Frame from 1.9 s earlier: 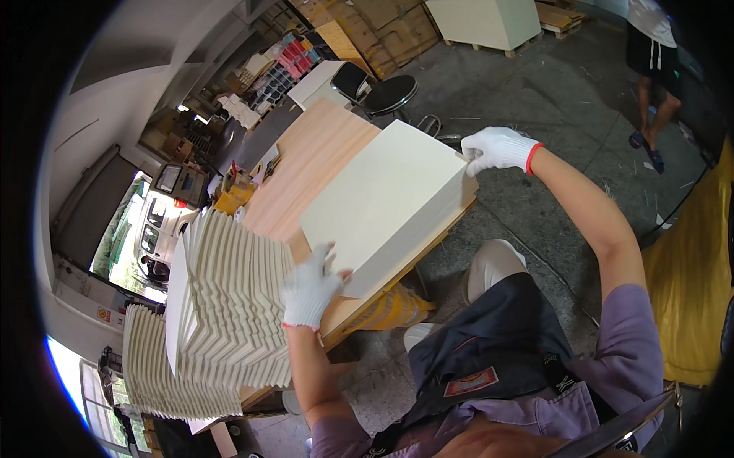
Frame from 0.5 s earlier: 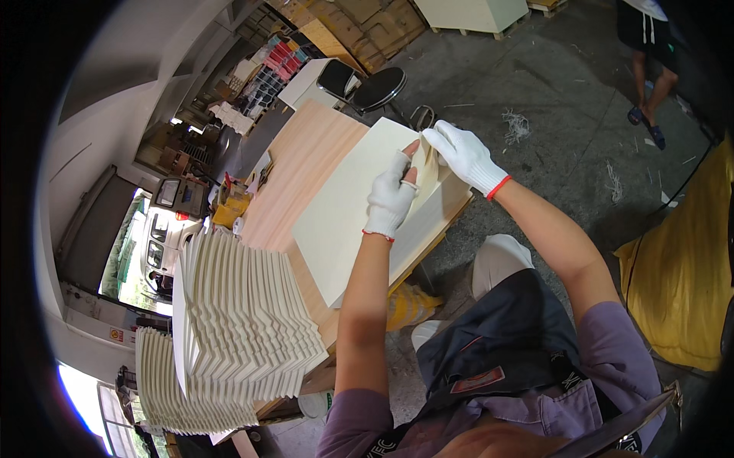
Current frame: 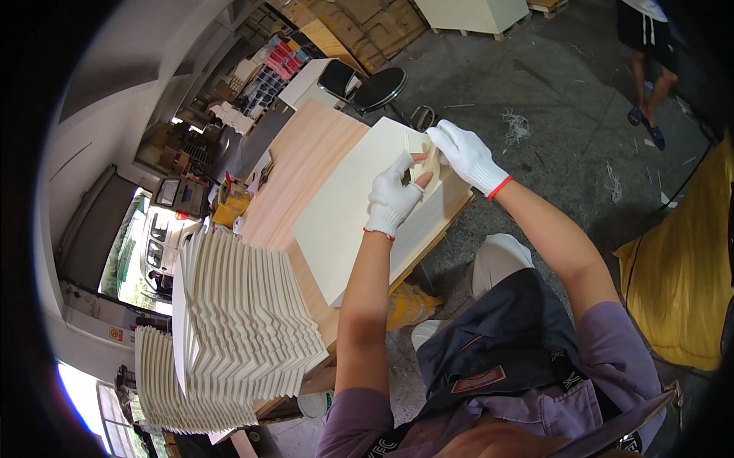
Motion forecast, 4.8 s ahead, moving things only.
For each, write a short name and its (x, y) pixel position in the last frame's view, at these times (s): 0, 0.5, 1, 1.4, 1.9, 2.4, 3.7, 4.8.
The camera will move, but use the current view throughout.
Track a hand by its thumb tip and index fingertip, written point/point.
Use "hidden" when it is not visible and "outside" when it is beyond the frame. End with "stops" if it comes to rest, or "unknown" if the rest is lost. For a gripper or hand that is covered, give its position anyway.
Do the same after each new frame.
right hand: (430, 131)/(440, 143) (430, 133)/(442, 145) (427, 134)/(441, 146) (429, 135)/(442, 146) (430, 135)/(442, 144) (447, 150)/(466, 150) (440, 139)/(443, 143) (441, 139)/(449, 146)

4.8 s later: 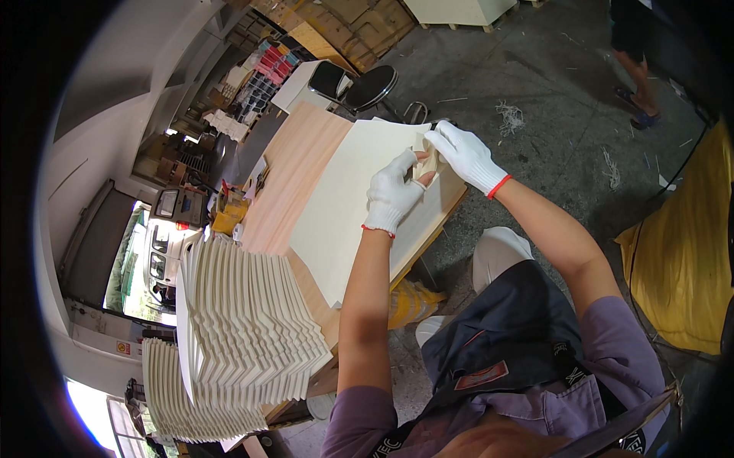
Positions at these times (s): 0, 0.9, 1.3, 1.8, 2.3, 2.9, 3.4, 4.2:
left hand: (424, 172)/(422, 159) (417, 163)/(413, 146) (423, 173)/(420, 156) stops
right hand: (430, 135)/(439, 141) (425, 149)/(432, 146) (431, 138)/(434, 142) (431, 139)/(434, 140) (432, 139)/(436, 139) (433, 140)/(443, 143) (430, 139)/(438, 145) (441, 163)/(455, 152)

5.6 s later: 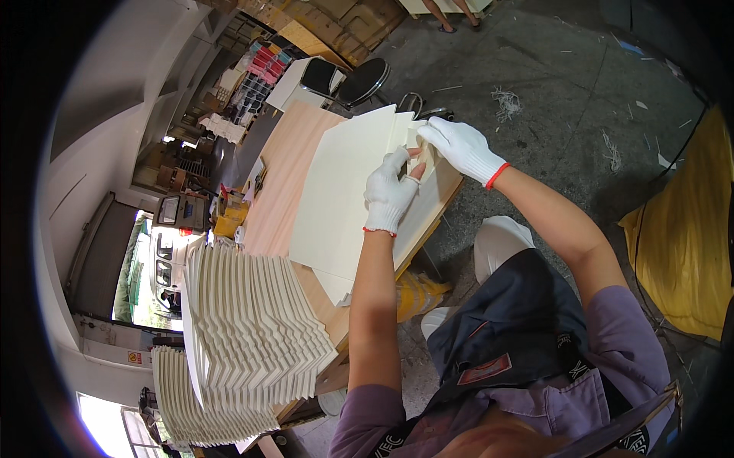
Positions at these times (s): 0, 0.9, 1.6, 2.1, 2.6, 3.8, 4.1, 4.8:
batch of cream paper sheets: (349, 192) (349, 193) (350, 195) (356, 194) (412, 238) (182, 317) stops
left hand: (420, 169)/(416, 155) (417, 165)/(416, 148) (412, 167)/(411, 145) (392, 273)/(397, 262) (386, 304)/(385, 285) (176, 355)/(180, 348) (220, 390)/(213, 371) (346, 292)/(311, 266)
right hand: (424, 131)/(426, 134) (423, 134)/(430, 136) (426, 122)/(432, 121) (396, 178)/(391, 177) (498, 190)/(488, 191) (410, 234)/(395, 245) (459, 196)/(458, 205) (462, 161)/(465, 137)

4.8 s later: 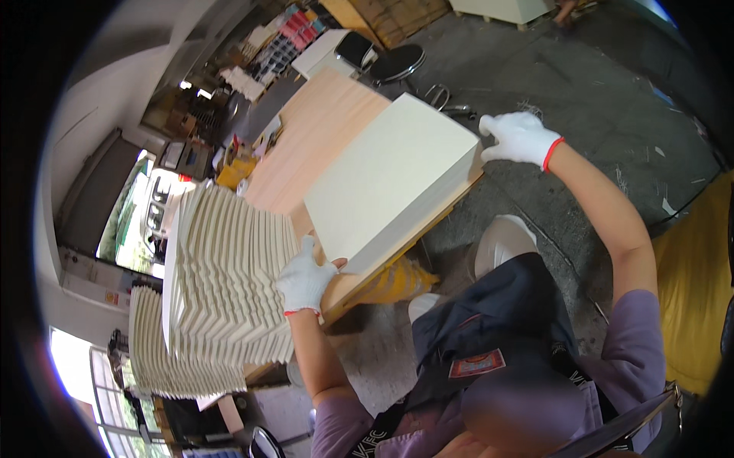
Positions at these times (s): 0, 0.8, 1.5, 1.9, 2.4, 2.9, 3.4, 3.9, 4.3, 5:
batch of cream paper sheets: (390, 177) (392, 173) (395, 174) (369, 174) stops
left hand: (345, 260)/(315, 229) (349, 201)/(332, 181) (369, 127)/(362, 124) (428, 152)/(424, 143) (439, 152)/(437, 136) (436, 149)/(435, 134) (440, 155)/(436, 129) (437, 150)/(433, 123) (444, 155)/(438, 139) (446, 155)/(440, 140)
right hand: (485, 156)/(492, 135) (484, 154)/(487, 139) (473, 155)/(484, 143) (447, 136)/(466, 129) (447, 113)/(452, 123) (446, 116)/(454, 124) stops

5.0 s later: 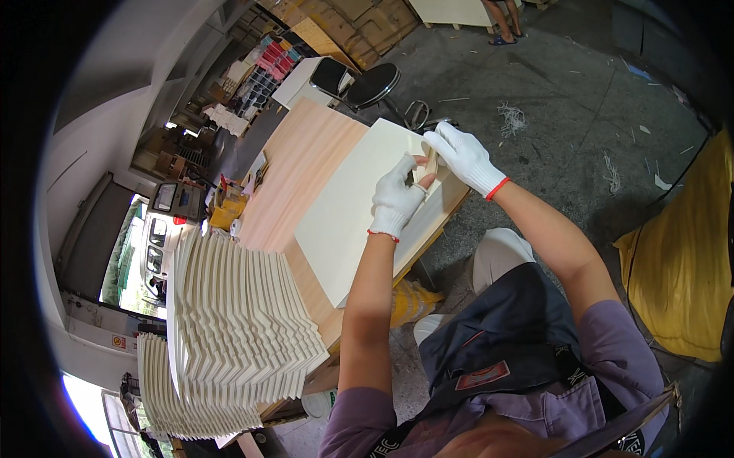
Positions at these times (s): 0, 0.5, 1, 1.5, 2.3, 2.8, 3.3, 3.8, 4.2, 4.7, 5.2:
right hand: (428, 136)/(441, 145) (442, 136)/(455, 139) (435, 163)/(445, 147) (436, 141)/(439, 145) (436, 143)/(440, 146) (437, 142)/(443, 147) (438, 141)/(447, 148) (447, 152)/(462, 153) (434, 153)/(436, 151) (439, 143)/(438, 145) (439, 143)/(442, 146)

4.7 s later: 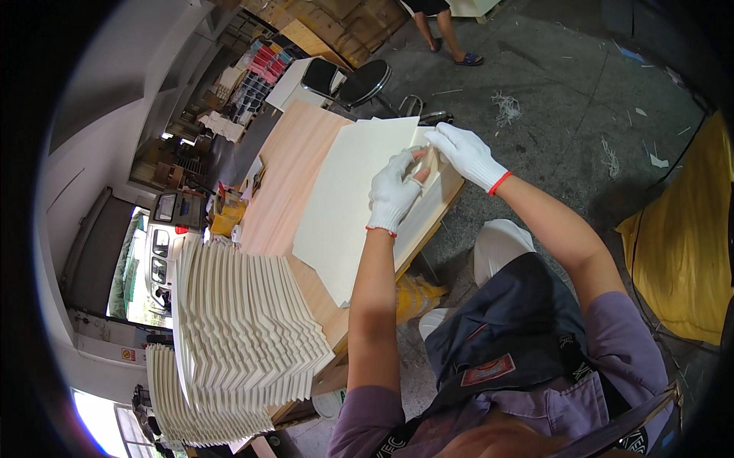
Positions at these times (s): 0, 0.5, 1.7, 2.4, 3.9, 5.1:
right hand: (430, 137)/(430, 139) (430, 137)/(434, 140) (439, 155)/(446, 145) (433, 140)/(443, 146) (430, 140)/(432, 142) (430, 138)/(438, 144)

